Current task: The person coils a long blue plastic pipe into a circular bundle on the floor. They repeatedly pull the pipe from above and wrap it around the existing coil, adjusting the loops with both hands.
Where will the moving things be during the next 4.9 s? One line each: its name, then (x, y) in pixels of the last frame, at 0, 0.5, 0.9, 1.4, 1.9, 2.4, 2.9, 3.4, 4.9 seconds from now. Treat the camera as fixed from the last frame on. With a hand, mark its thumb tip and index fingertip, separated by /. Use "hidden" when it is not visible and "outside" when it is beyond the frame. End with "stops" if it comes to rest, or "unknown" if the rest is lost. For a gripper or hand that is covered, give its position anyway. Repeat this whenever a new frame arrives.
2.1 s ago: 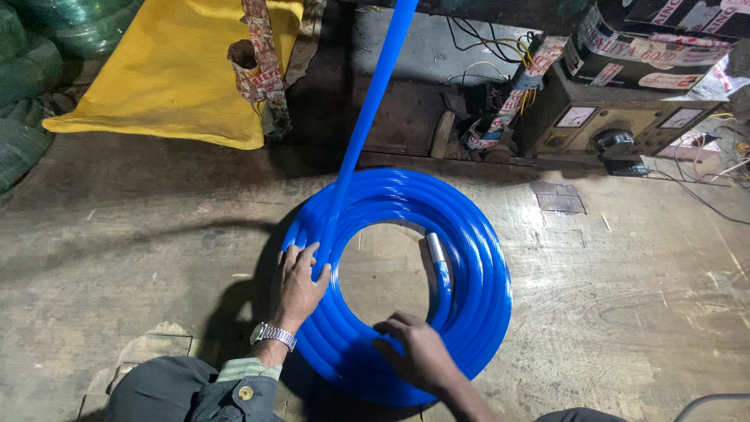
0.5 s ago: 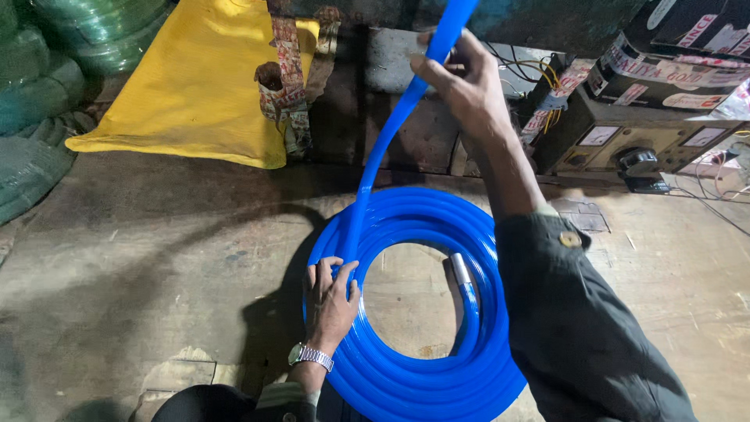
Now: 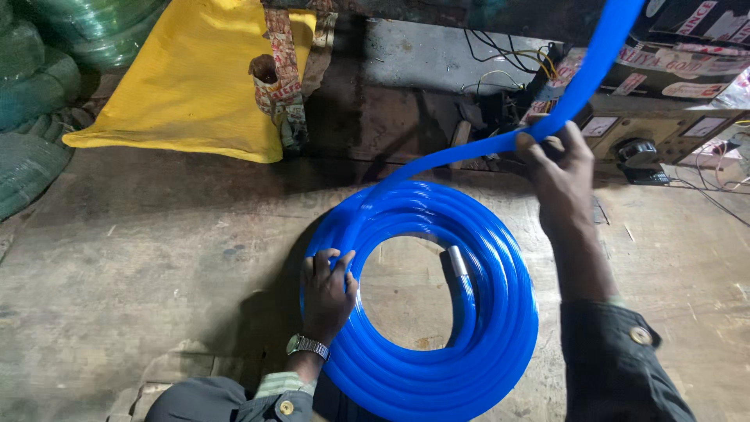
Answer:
long blue plastic pipe: (408, 207) (413, 207) (412, 208) (412, 207) (412, 207) (411, 208) (411, 207) (412, 208) (427, 212)
left hand: (347, 273)/(353, 255) (349, 277)/(356, 259) (348, 277)/(355, 259) (346, 277)/(352, 257) (347, 280)/(355, 258) (345, 283)/(352, 256) (349, 286)/(354, 258) (348, 286)/(353, 256) (354, 311)/(349, 275)
right hand: (512, 129)/(527, 115) (530, 173)/(543, 157) (515, 194)/(531, 180) (505, 205)/(528, 198) (497, 214)/(525, 211) (490, 228)/(519, 230) (490, 235)/(519, 237) (489, 244)/(519, 249) (536, 284)/(550, 271)

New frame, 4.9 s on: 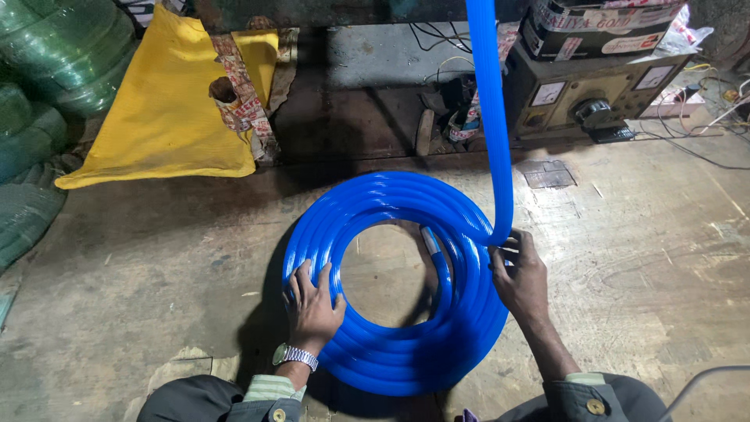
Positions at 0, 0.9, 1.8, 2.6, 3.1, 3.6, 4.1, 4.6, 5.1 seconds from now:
long blue plastic pipe: (388, 196) (390, 197) (412, 201) (381, 199) (374, 194) (372, 194) (376, 194) stops
left hand: (336, 299)/(328, 266) (359, 292)/(354, 278) (371, 186)/(391, 171) (332, 242)/(344, 239) (323, 249)/(341, 251) (322, 249)/(336, 264) (321, 248)/(339, 253) (330, 254)/(344, 241) (324, 254)/(336, 241)
right hand: (494, 246)/(505, 232) (476, 267)/(486, 251) (461, 280)/(461, 247) (457, 257)/(462, 252) (452, 264)/(464, 245) (449, 261)/(468, 254) (453, 271)/(468, 256) (455, 278)/(464, 257) (415, 330)/(406, 314)

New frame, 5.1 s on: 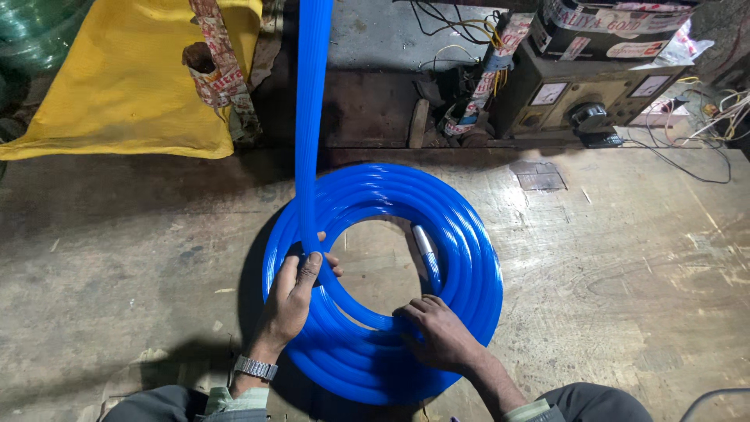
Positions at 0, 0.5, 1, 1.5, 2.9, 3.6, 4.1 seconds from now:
long blue plastic pipe: (377, 190) (377, 191) (376, 192) (379, 192) (373, 192) (366, 192) (358, 192)
left hand: (314, 254)/(326, 238) (319, 255)/(307, 227) (318, 254)/(305, 267) (324, 256)/(310, 262) (324, 261)/(305, 241) (327, 264)/(309, 237) (328, 263)/(314, 236)
right hand: (404, 334)/(395, 317) (413, 339)/(402, 324) (414, 344)/(405, 330) (416, 338)/(397, 328) (347, 326)/(343, 317) (341, 328)/(341, 308) (328, 71)/(348, 8)

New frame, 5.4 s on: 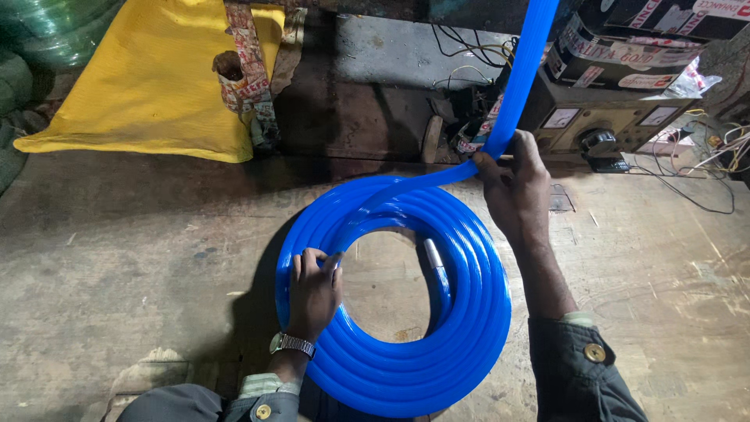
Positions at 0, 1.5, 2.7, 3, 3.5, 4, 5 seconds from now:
long blue plastic pipe: (387, 203) (383, 204) (384, 203) (388, 204) (394, 206) (400, 206) (366, 206)
left hand: (338, 270)/(342, 254) (336, 273)/(339, 258) (335, 273)/(339, 259) (323, 265)/(334, 254) (340, 281)/(341, 266) (335, 292)/(339, 271) (522, 212)/(487, 152)
right hand: (479, 151)/(499, 136) (481, 215)/(504, 208) (472, 239)/(497, 235) (473, 242)/(498, 238) (473, 250)/(496, 241) (489, 269)/(504, 248) (473, 287)/(487, 271)

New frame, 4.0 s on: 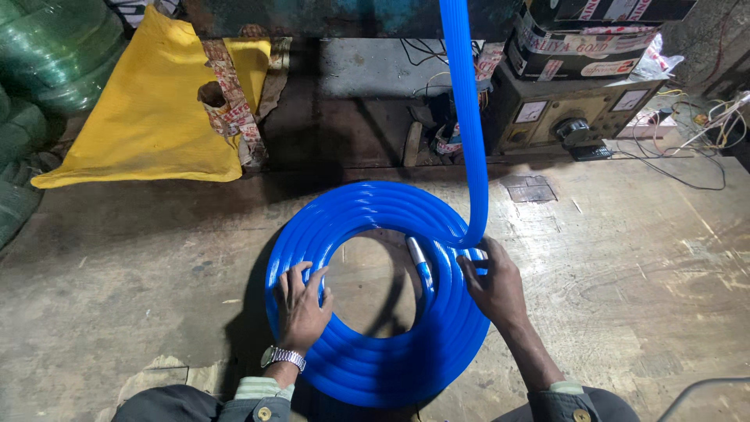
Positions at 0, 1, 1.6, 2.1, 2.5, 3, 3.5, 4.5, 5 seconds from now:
long blue plastic pipe: (375, 205) (344, 208) (402, 210) (378, 212) (378, 212) (378, 212) (373, 208) (375, 206) (367, 208)
left hand: (323, 292)/(326, 272) (440, 189)/(421, 143) (377, 208)/(396, 224) (349, 257)/(375, 259) (386, 281)/(384, 315) (390, 288)/(391, 307) (373, 290)/(384, 303) (320, 254)/(319, 255) (299, 268)/(316, 263)
right hand: (460, 256)/(474, 236) (451, 277)/(464, 260) (448, 279)/(454, 252) (453, 267)/(448, 277) (438, 283)/(446, 269) (441, 282)/(450, 269) (441, 286)/(449, 271) stops

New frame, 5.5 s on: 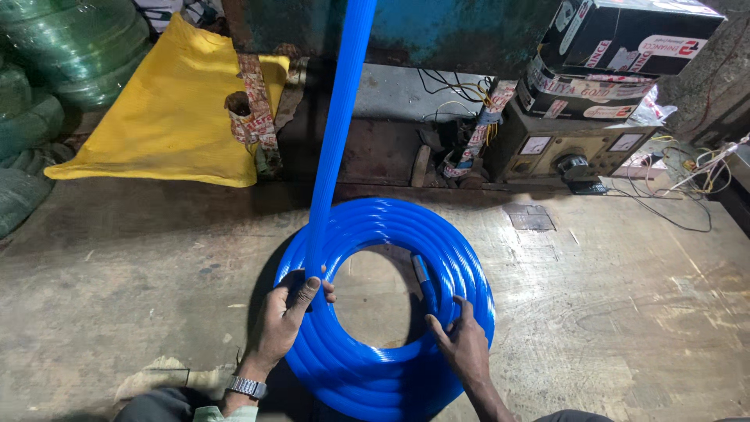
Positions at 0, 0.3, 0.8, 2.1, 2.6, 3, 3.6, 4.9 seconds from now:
long blue plastic pipe: (380, 222) (378, 221) (374, 223) (378, 223) (378, 223) (377, 223) (365, 219) (364, 219)
left hand: (315, 279)/(330, 281) (308, 278)/(323, 272) (305, 269)/(321, 267) (320, 281)/(302, 262) (320, 280)/(309, 259) (324, 282)/(313, 262) (325, 280)/(313, 260) (326, 278)/(327, 259)
right hand: (428, 316)/(453, 298) (445, 310)/(459, 294) (443, 313)/(454, 300) (381, 371)/(383, 344) (385, 369)/(381, 350) (380, 372)/(379, 350) (358, 247)/(365, 243) (468, 103)/(483, 90)

